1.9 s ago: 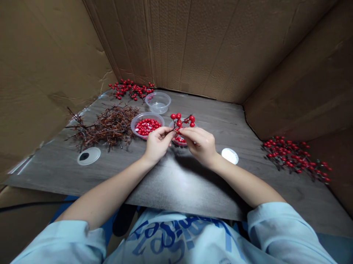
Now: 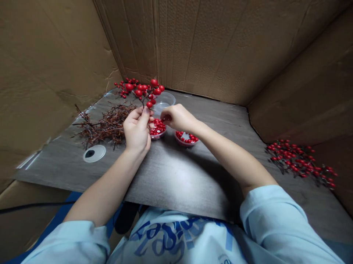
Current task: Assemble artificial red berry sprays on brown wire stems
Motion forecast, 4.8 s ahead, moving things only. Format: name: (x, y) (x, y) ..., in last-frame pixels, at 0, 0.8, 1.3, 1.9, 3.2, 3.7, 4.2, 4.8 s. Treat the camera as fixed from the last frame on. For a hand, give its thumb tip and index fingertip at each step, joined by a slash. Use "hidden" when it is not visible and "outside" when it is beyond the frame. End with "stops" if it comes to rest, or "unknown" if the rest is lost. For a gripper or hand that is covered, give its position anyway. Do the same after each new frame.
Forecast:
red berry spray: (145, 92) (161, 102) (162, 101) (154, 96) (176, 114) (180, 117) (181, 119) (183, 119)
left hand: (150, 105)/(148, 110) (163, 113)/(161, 116) (163, 112)/(161, 116) (156, 109)/(154, 113) (174, 123)/(171, 122) (177, 126)/(174, 125) (178, 127)/(175, 127) (180, 129)/(177, 128)
right hand: (168, 120)/(162, 121) (193, 140)/(190, 137) (194, 139)/(190, 140) (166, 119)/(162, 123) (183, 129)/(181, 127) (180, 134)/(182, 131) stops

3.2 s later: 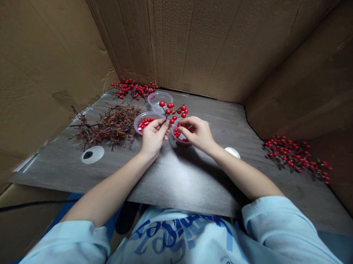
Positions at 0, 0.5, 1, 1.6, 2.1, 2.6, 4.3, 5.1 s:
red berry spray: (173, 113) (176, 116) (177, 117) (179, 118) (203, 126) (251, 135) hidden (251, 136)
left hand: (171, 122)/(169, 121) (174, 124)/(171, 124) (176, 126)/(172, 125) (178, 127)/(175, 127) (202, 138)/(198, 137) (252, 150)/(248, 149) (263, 141)/(258, 137) (170, 113)/(175, 111)
right hand: (181, 127)/(178, 125) (178, 132)/(179, 130) (178, 133)/(179, 131) (179, 134)/(179, 130) (206, 140)/(204, 137) (261, 148)/(256, 143) (269, 148)/(262, 138) (176, 121)/(164, 111)

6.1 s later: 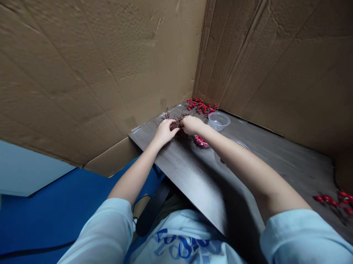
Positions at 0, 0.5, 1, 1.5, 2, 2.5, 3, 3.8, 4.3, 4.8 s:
branched brown wire stem: hidden (188, 114) (247, 123) (304, 160) (308, 191) (306, 196) (291, 205) (288, 207) (287, 202) (290, 189)
left hand: (178, 129)/(177, 122) (186, 118)/(185, 114) (231, 120)/(233, 119) (304, 147)/(304, 145) (307, 185)/(306, 186) (301, 183)/(294, 182) (293, 195)/(289, 195) (295, 200)/(294, 201) (298, 192)/(296, 193) (286, 182)/(296, 177)
right hand: (185, 129)/(183, 128) (190, 114)/(189, 115) (249, 125)/(248, 124) (309, 164)/(303, 162) (312, 195)/(302, 189) (314, 208)/(303, 200) (301, 215)/(285, 206) (299, 216)/(286, 212) (302, 213)/(286, 203) (306, 208)/(297, 200)

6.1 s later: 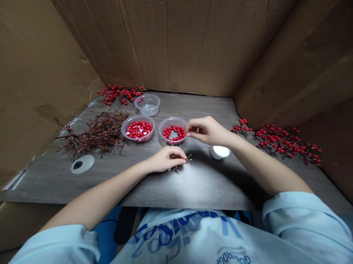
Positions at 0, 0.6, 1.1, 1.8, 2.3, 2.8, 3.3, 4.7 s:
branched brown wire stem: (182, 161) (178, 158) (179, 157) (178, 155) (181, 156) stops
left hand: (187, 162)/(186, 163) (186, 158)/(184, 158) (185, 156)/(184, 157) (183, 153)/(184, 153) (184, 156)/(184, 156) stops
right hand: (188, 134)/(187, 136) (170, 133)/(165, 134) (169, 133)/(167, 134) (182, 126)/(180, 126) (193, 150)/(190, 150) (191, 153)/(187, 152) (191, 155)/(187, 153) (190, 156)/(187, 155)

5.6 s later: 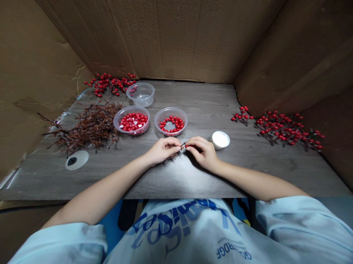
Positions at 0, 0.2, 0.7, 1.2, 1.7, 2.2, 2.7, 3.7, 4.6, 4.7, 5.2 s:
right hand: (189, 147)/(185, 147) (188, 148)/(185, 148) (188, 147)/(185, 147) (189, 148)/(187, 146) (188, 153)/(186, 150) (187, 155)/(187, 153) (187, 154)/(187, 154) (188, 128)/(184, 126) (178, 124)/(178, 119) (175, 119)/(178, 117) (189, 157)/(187, 154)

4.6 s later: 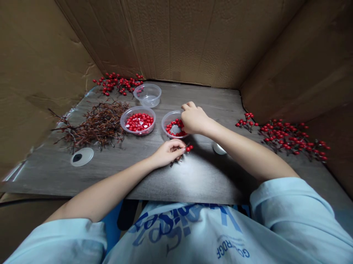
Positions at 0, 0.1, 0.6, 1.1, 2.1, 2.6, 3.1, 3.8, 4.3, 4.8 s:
branched brown wire stem: (183, 153) (182, 152) (184, 151) (186, 150) (190, 152) (204, 148) (222, 144) (230, 145) stops
left hand: (188, 150)/(185, 152) (188, 149)/(185, 151) (189, 150)/(186, 151) (190, 152)/(187, 153) (191, 156)/(188, 156) (195, 161)/(204, 146) (208, 155)/(214, 148) (228, 142)/(233, 140) (226, 143)/(234, 143) (226, 144)/(233, 145)
right hand: (183, 126)/(183, 122) (180, 122)/(184, 120) (193, 160)/(191, 158) (192, 159)/(190, 159) (195, 149)/(192, 148) (215, 143)/(216, 146) (236, 140)/(234, 141) (238, 142)/(237, 144) (236, 143)/(235, 145) (235, 144)/(234, 146)

